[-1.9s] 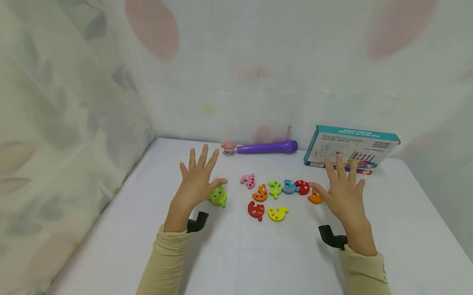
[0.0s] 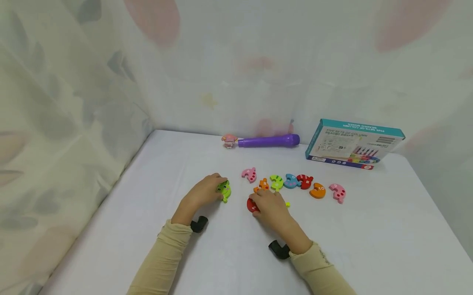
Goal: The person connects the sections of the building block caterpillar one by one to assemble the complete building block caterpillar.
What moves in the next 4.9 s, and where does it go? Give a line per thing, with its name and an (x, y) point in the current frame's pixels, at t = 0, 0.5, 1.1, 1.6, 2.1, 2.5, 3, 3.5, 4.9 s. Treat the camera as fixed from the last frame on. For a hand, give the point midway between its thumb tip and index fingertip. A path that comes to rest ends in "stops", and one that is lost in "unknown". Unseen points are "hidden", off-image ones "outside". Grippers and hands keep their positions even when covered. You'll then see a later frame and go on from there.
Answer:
red caterpillar segment: (253, 205) (239, 213) (226, 205) (226, 202) stops
right hand: (246, 208) (232, 217) (219, 207) (220, 204) (220, 204) (219, 204) (220, 205) (224, 202) (224, 202)

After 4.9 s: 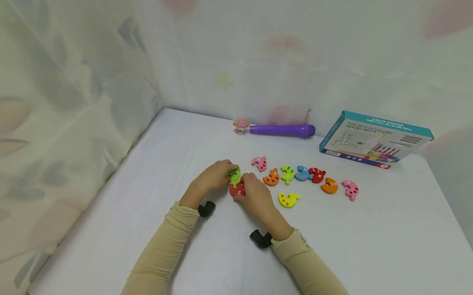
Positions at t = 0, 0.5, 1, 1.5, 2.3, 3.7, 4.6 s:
orange dotted caterpillar segment: (272, 178) (272, 178) (272, 178) (272, 177) (263, 185) (249, 195) (250, 197)
right hand: (232, 191) (233, 191) (236, 188) (267, 176) (255, 184) (244, 195) (253, 166)

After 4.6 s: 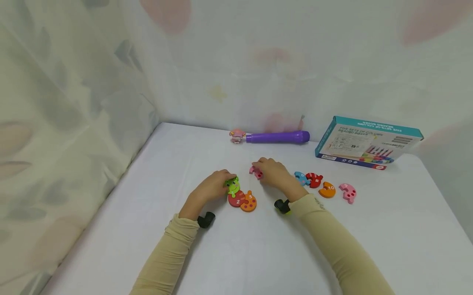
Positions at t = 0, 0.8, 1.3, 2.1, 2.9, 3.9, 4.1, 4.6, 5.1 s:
pink dotted caterpillar segment: (257, 171) (253, 183) (252, 190) stops
lime green striped caterpillar segment: (286, 179) (286, 179) (286, 179) (286, 179) (286, 180) (264, 178) (259, 178) stops
right hand: (251, 173) (246, 184) (245, 191) (247, 192) (277, 182) (257, 180) (252, 180) (248, 182) (254, 180)

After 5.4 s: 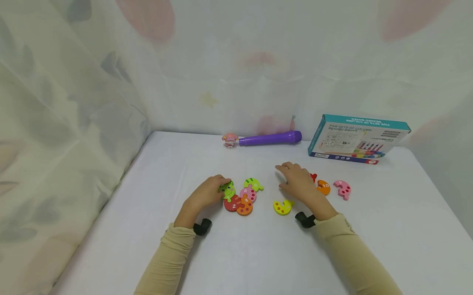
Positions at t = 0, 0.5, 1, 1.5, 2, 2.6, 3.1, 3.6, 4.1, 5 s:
blue caterpillar segment: (295, 179) (294, 179) (285, 181) (269, 186) (263, 188) stops
yellow dotted caterpillar segment: (283, 208) (283, 208) (283, 208) (283, 208) (283, 208) (283, 208) (283, 208) (280, 207) (284, 204) (276, 191)
right hand: (271, 178) (287, 179) (277, 181) (260, 187) (255, 188) (263, 185) (280, 199) (275, 210) (276, 206) (268, 192)

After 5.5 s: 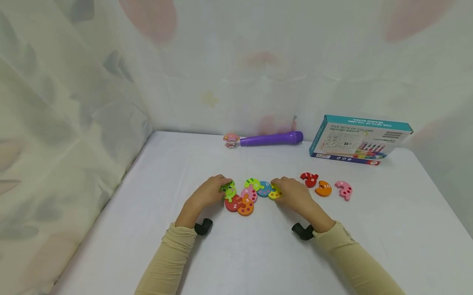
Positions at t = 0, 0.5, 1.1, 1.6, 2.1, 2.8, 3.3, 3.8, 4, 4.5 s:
red striped caterpillar segment: (310, 179) (310, 179) (309, 178) (306, 178) (287, 178) (278, 180) stops
right hand: (268, 194) (273, 192) (302, 179) (301, 180) (280, 179) (272, 182) (273, 181) (313, 184) (331, 188) (336, 191)

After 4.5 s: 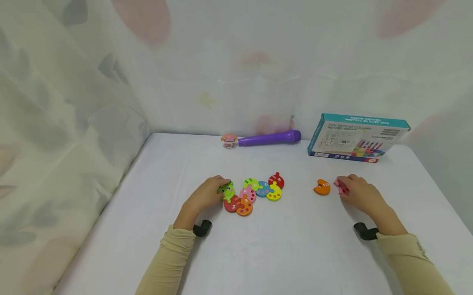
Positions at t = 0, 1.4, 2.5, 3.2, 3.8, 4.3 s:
pink dotted caterpillar segment: (342, 188) (276, 172) (280, 173) stops
orange caterpillar tail block: (322, 188) (322, 188) (322, 188) (320, 185) (298, 177) (291, 177)
right hand: (335, 190) (270, 174) (311, 181) (312, 188) (289, 178) (282, 177)

